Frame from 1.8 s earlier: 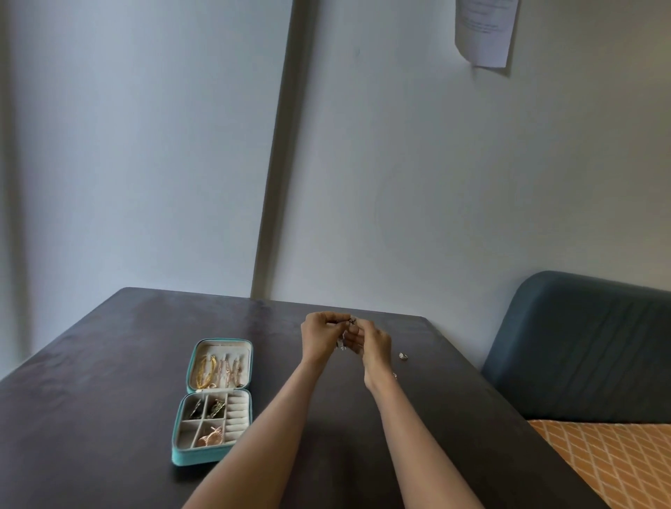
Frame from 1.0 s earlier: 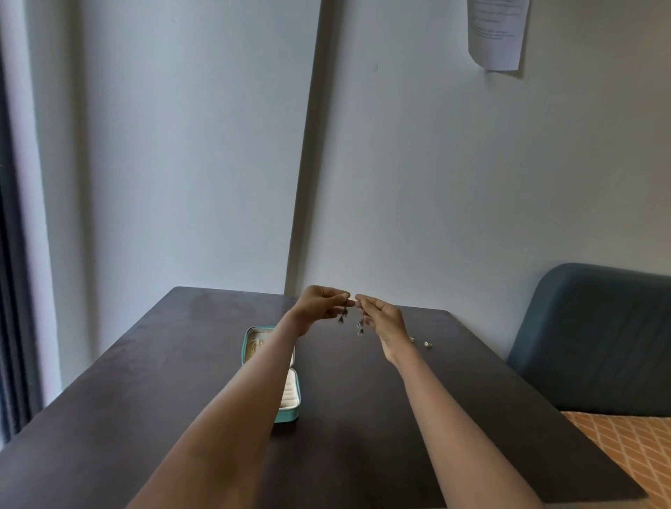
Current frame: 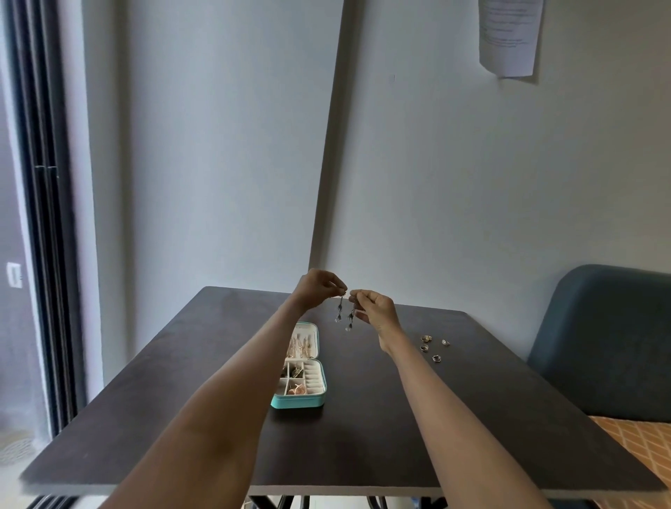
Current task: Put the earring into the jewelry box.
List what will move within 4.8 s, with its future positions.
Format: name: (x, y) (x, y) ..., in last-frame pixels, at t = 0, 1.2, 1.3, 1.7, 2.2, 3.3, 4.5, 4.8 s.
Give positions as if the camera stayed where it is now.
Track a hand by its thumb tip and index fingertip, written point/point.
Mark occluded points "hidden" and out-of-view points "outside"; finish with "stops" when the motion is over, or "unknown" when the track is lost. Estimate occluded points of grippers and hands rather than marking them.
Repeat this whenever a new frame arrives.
dangling earring with dark beads: (340, 307) (333, 307) (331, 310) (330, 313) (317, 321) (276, 371) hidden hidden
dangling earring with dark beads: (350, 316) (349, 317) (351, 318) (350, 317) (341, 327) (297, 354) hidden hidden
left hand: (341, 293)/(342, 291) (336, 294)/(338, 293) (334, 296)/(335, 295) (333, 299)/(334, 296) (319, 304)/(319, 303) (279, 366)/(279, 368) (279, 358)/(272, 365) (280, 380)/(277, 371)
right hand: (358, 296)/(349, 294) (350, 295)/(348, 295) (352, 299)/(348, 295) (353, 301)/(350, 297) (347, 303)/(342, 304) (296, 339)/(291, 343) (282, 368)/(291, 361) (272, 384)/(299, 371)

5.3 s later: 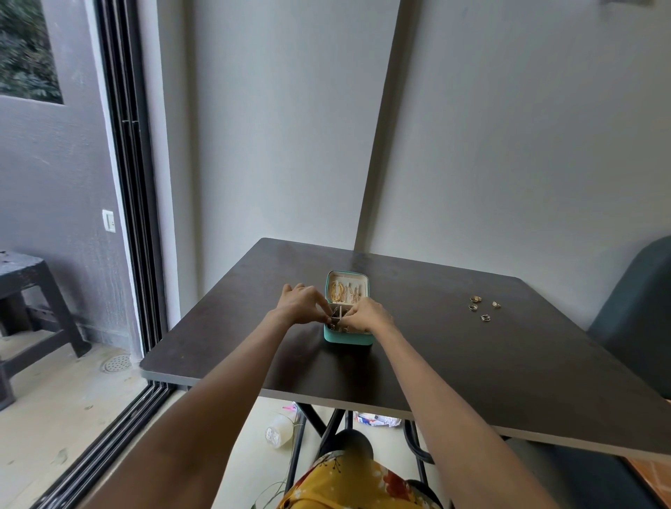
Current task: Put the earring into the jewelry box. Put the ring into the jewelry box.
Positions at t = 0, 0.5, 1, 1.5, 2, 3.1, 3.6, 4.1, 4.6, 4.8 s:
chunky gold ring: (473, 307) (473, 307) (473, 307) (473, 307) (473, 307) (473, 307) (470, 304) (473, 302) (451, 285) (425, 283)
left hand: (333, 318)/(330, 312) (327, 310)/(333, 314) (324, 301)/(332, 307) (330, 302)/(337, 306) (329, 302)/(335, 307) (467, 318)/(468, 309) (472, 301)/(468, 301) (476, 303)/(478, 301) (446, 286)/(448, 285) (422, 288)/(422, 286)
right hand: (340, 320)/(347, 320) (357, 317)/(354, 326) (338, 320)/(342, 320) (352, 326)/(347, 323) (361, 317)/(351, 323) (501, 323)/(501, 318) (481, 309)/(479, 305) (477, 301)/(475, 298) (451, 288)/(451, 281) (428, 289)/(426, 281)

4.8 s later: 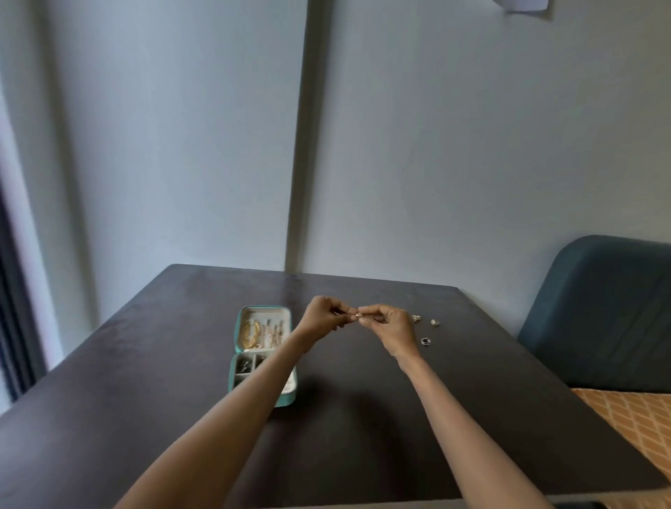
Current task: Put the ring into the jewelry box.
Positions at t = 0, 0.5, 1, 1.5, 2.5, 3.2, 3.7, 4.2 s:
chunky gold ring: (355, 315) (283, 339) (278, 354) (279, 358) stops
left hand: (352, 321)/(353, 319) (277, 334)/(283, 324) (280, 348)/(283, 325) (279, 351)/(284, 318) (385, 332)/(387, 321) (414, 341)/(414, 336) (415, 343)/(410, 339) (416, 345)/(414, 343)
right hand: (358, 322)/(356, 313) (284, 349)/(284, 338) (283, 358)/(278, 349) (307, 351)/(288, 353) (404, 343)/(398, 334) (422, 343)/(422, 334) (425, 346)/(426, 335) (424, 345)/(415, 340)

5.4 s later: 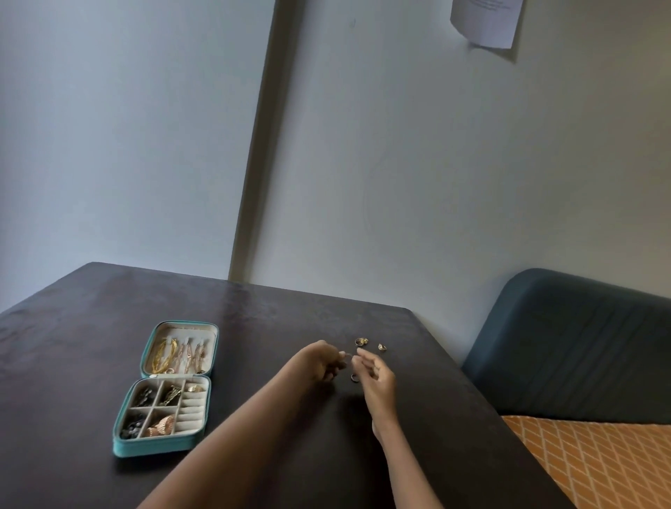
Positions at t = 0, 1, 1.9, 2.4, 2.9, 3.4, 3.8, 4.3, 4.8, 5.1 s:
thin silver ring: (349, 356) (206, 369) (197, 390) stops
dark metal band ring: (355, 378) (355, 378) (355, 378) (355, 378) (353, 379) (351, 379) (346, 378) (307, 358) (226, 358) (199, 381)
left hand: (340, 354)/(343, 362) (197, 373)/(206, 360) (193, 387)/(201, 362) (193, 389)/(203, 365) (258, 380)/(258, 374) (320, 374)/(324, 371) (324, 373)/(331, 368) (301, 354)/(303, 352) (217, 366)/(213, 366) (193, 382)/(197, 367)
right hand: (352, 361)/(354, 353) (206, 380)/(210, 371) (219, 389)/(199, 391) (229, 384)/(202, 390) (353, 391)/(351, 378) (357, 377)/(358, 378) (347, 372)/(347, 378) (313, 359)/(305, 362) (226, 368)/(225, 363) (196, 388)/(199, 383)

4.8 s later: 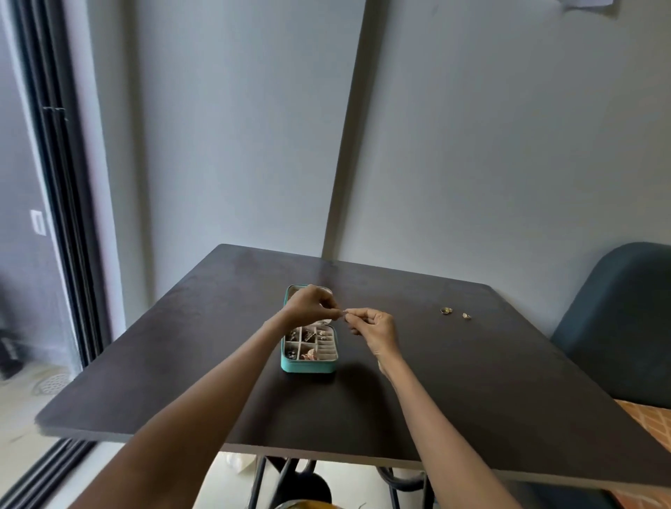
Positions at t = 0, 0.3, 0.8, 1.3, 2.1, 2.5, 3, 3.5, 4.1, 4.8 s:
dark metal band ring: (343, 313) (323, 329) (322, 336) (323, 338) (324, 335) (325, 336) (324, 337) (324, 341) stops
left hand: (339, 317)/(335, 317) (323, 328)/(323, 318) (323, 337)/(329, 309) (322, 336)/(327, 307) (326, 326)/(326, 298) (324, 326)/(325, 301) (323, 330)/(325, 299) (323, 330)/(326, 299) (415, 315)/(417, 307) (428, 306)/(430, 301)
right hand: (346, 319)/(344, 316) (325, 333)/(326, 330) (325, 342)/(324, 336) (331, 338)/(326, 338) (340, 331)/(328, 335) (342, 334)/(330, 340) (328, 342)/(328, 339) (329, 343)/(326, 339) (429, 327)/(424, 322) (446, 309)/(447, 310)

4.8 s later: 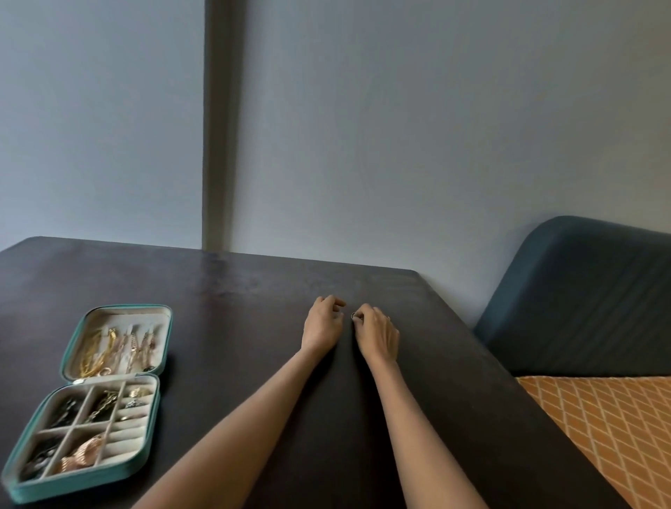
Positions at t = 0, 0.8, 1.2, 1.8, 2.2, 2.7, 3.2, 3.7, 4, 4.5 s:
small gold ring: (352, 319) (352, 318) (338, 318) (220, 324) (135, 356) (129, 369) (127, 411) (124, 411) (133, 408) (125, 420)
left hand: (336, 311)/(339, 303) (347, 317)/(351, 316) (338, 315)/(340, 318) (212, 336)/(217, 323) (132, 374)/(127, 374) (127, 381)/(130, 380) (136, 413)/(170, 344) (138, 408)/(179, 329) (135, 417)/(180, 332) (137, 409)/(176, 327)
right hand: (358, 313)/(360, 313) (355, 321)/(355, 319) (342, 326)/(346, 315) (220, 328)/(224, 317) (143, 370)/(145, 352) (128, 376)/(131, 360) (134, 420)/(133, 405) (133, 416)/(129, 405) (144, 412)/(144, 400) (124, 430)/(127, 408)

